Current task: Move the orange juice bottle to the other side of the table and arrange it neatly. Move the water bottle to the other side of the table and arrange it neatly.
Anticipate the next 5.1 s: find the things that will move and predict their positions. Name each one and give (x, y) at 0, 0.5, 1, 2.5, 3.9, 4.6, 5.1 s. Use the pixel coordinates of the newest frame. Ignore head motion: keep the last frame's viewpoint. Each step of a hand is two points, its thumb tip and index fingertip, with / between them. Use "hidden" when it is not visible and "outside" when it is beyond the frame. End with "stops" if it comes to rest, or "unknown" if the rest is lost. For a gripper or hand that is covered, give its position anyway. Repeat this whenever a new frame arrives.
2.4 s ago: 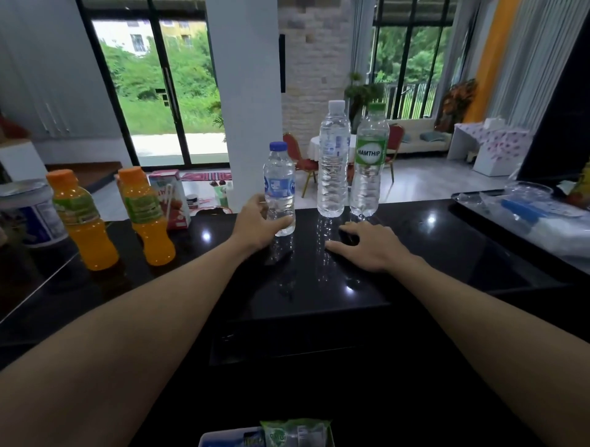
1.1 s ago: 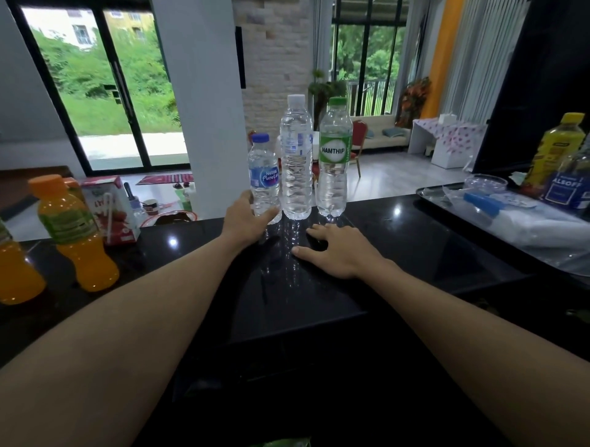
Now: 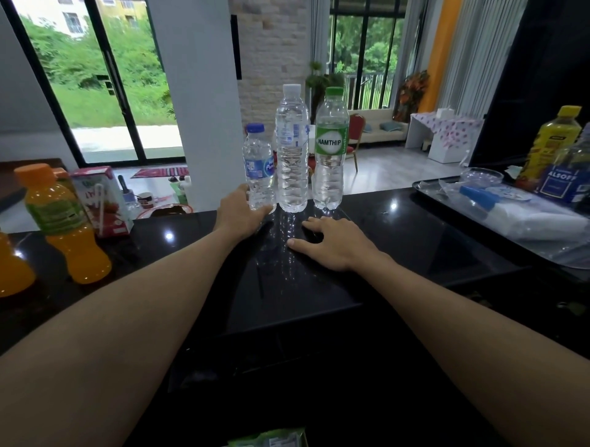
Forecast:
orange juice bottle: (7, 263) (7, 263) (7, 263) outside (154, 195) (160, 197) (207, 193)
orange juice bottle: (65, 225) (65, 225) (65, 225) (90, 220) (227, 181) (227, 181) (222, 182)
left hand: (271, 206)/(250, 188) (270, 209)/(249, 192) (244, 228)/(232, 210) (34, 265)/(17, 249) (173, 227)/(161, 213) (177, 230)/(158, 210) (219, 224)/(204, 210)
right hand: (288, 241)/(304, 221) (288, 240)/(305, 221) (288, 243)/(304, 227) (81, 264)/(101, 238) (220, 210)/(237, 203) (225, 212)/(245, 205) (263, 240)/(272, 230)

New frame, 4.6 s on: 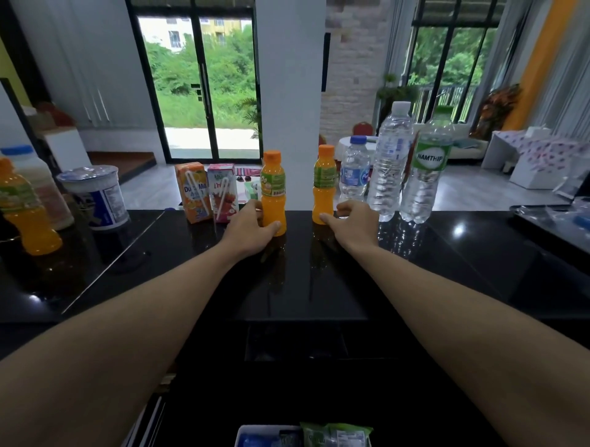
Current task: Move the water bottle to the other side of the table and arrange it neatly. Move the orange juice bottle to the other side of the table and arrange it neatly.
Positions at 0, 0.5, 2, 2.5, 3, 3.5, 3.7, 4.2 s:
orange juice bottle: (273, 194) (311, 195) (326, 193) stops
left hand: (280, 223)/(265, 204) (317, 223)/(302, 209) (330, 227)/(316, 207) (291, 228)/(274, 207) (182, 236)/(166, 214) (35, 253)/(27, 247) (2, 255)/outside outside/(4, 248)
right hand: (321, 213)/(337, 209) (355, 243)/(360, 235) (353, 242)/(358, 231) (348, 236)/(354, 231) (239, 246)/(257, 222) (94, 249)/(126, 228) (52, 250)/(82, 230) (19, 241)/(57, 215)

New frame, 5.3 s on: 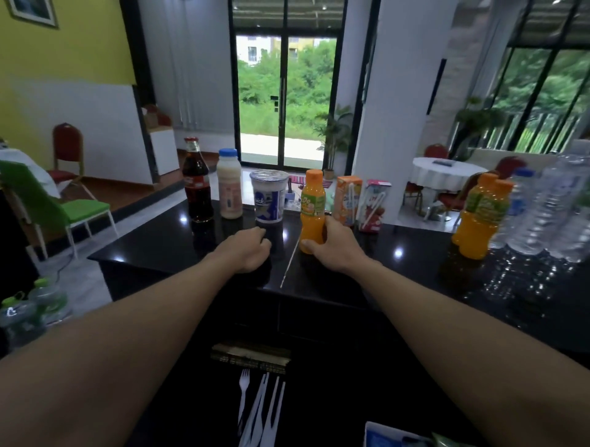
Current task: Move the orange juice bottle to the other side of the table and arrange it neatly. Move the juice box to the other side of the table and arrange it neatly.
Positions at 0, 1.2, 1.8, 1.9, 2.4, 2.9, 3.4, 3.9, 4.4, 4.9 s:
orange juice bottle: (313, 212) (495, 230) (500, 231) (501, 231) (500, 231) (499, 230) (504, 230) stops
red and white juice box: (372, 206) (372, 206) (372, 206) (372, 206) (372, 206) (372, 206) (372, 206) (372, 206) (373, 204) (419, 215)
left hand: (265, 240)/(264, 237) (401, 251)/(391, 235) (402, 251)/(391, 235) (402, 251)/(391, 235) (402, 251)/(392, 235) (402, 249)/(391, 235) (373, 243)/(369, 239) (334, 232)/(323, 221) (332, 232)/(323, 221) (335, 235)/(330, 240)
right hand: (301, 241)/(311, 226) (465, 253)/(494, 248) (473, 255)/(502, 247) (474, 255)/(502, 247) (474, 253)/(502, 246) (473, 253)/(502, 247) (464, 248)/(489, 251) (381, 231)/(400, 220) (357, 215)/(376, 215) (400, 228)/(415, 224)

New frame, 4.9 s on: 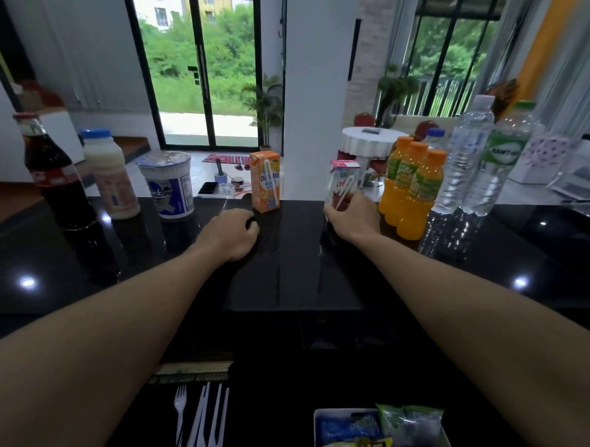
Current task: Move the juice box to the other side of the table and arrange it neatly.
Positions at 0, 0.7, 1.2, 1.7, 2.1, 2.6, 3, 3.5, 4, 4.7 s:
red and white juice box: (343, 188) (347, 193) (355, 190) (372, 184) (377, 183) (377, 176) stops
orange juice box: (265, 182) (265, 182) (265, 182) (265, 182) (265, 182) (265, 182) (265, 182) (266, 182) (274, 186) (283, 193)
left hand: (255, 222)/(252, 228) (321, 223)/(311, 200) (347, 210)/(339, 200) (358, 204)/(353, 198) (361, 206)/(356, 195) (354, 211)/(345, 193) (289, 210)/(286, 218) (267, 197)/(244, 179) (280, 199)/(262, 188) (284, 213)/(278, 205)
right hand: (325, 205)/(341, 198) (355, 250)/(370, 234) (360, 254)/(370, 231) (359, 254)/(370, 229) (359, 254)/(371, 228) (358, 254)/(370, 228) (345, 252)/(358, 224) (342, 248)/(351, 226) stops

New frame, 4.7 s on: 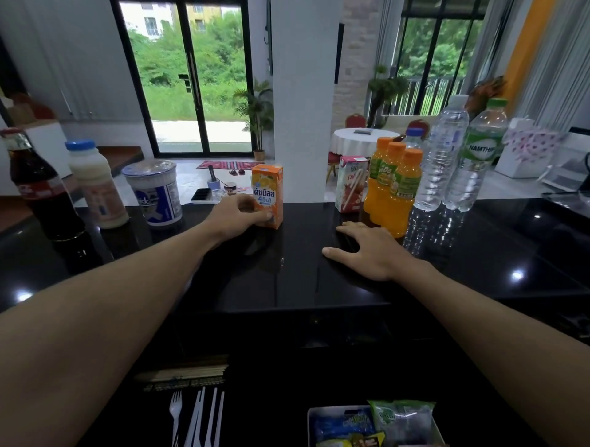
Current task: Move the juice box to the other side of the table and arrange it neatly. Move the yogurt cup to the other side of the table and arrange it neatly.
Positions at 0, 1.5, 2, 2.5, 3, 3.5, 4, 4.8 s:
orange juice box: (267, 196) (358, 194) stops
left hand: (270, 216)/(264, 208) (360, 215)/(349, 198) (361, 213)/(348, 196) (362, 213)/(347, 200) (327, 222)/(317, 207) (215, 229)/(210, 223) (186, 235)/(180, 230) (171, 180)/(136, 153)
right hand: (325, 247)/(336, 225) (358, 262)/(358, 240) (357, 261)/(358, 241) (358, 261)/(359, 241) (352, 260)/(357, 239) (265, 249)/(276, 227) (222, 261)/(236, 231) (223, 260)/(236, 232)

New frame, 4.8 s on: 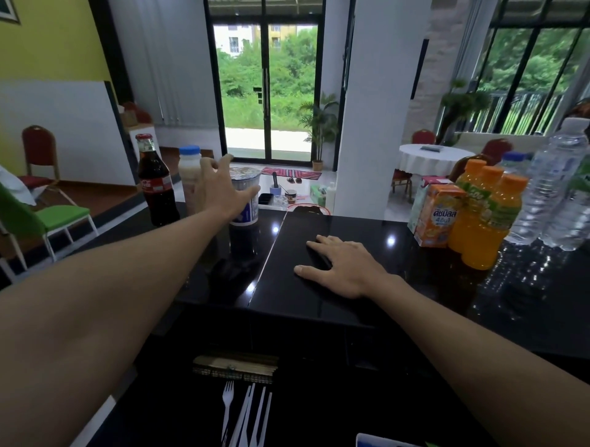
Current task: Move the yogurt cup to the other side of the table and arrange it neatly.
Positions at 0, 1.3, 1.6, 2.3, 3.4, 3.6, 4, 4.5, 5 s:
white and blue yogurt cup: (243, 196) (317, 211) (341, 209) (364, 206) (386, 203) (387, 203) stops
left hand: (256, 186)/(231, 160) (325, 218)/(309, 179) (350, 219)/(327, 178) (368, 236)/(353, 212) (385, 229)/(369, 206) (386, 227)/(366, 201) (386, 228)/(365, 202) (380, 231)/(362, 210) (306, 227)/(298, 213)
right hand: (298, 267)/(308, 240) (354, 269)/(361, 251) (391, 278)/(395, 251) (395, 279)/(396, 253) (393, 277)/(396, 253) (394, 277)/(396, 253) (394, 277)/(396, 253) (394, 278)/(396, 254) (358, 261)/(369, 243)

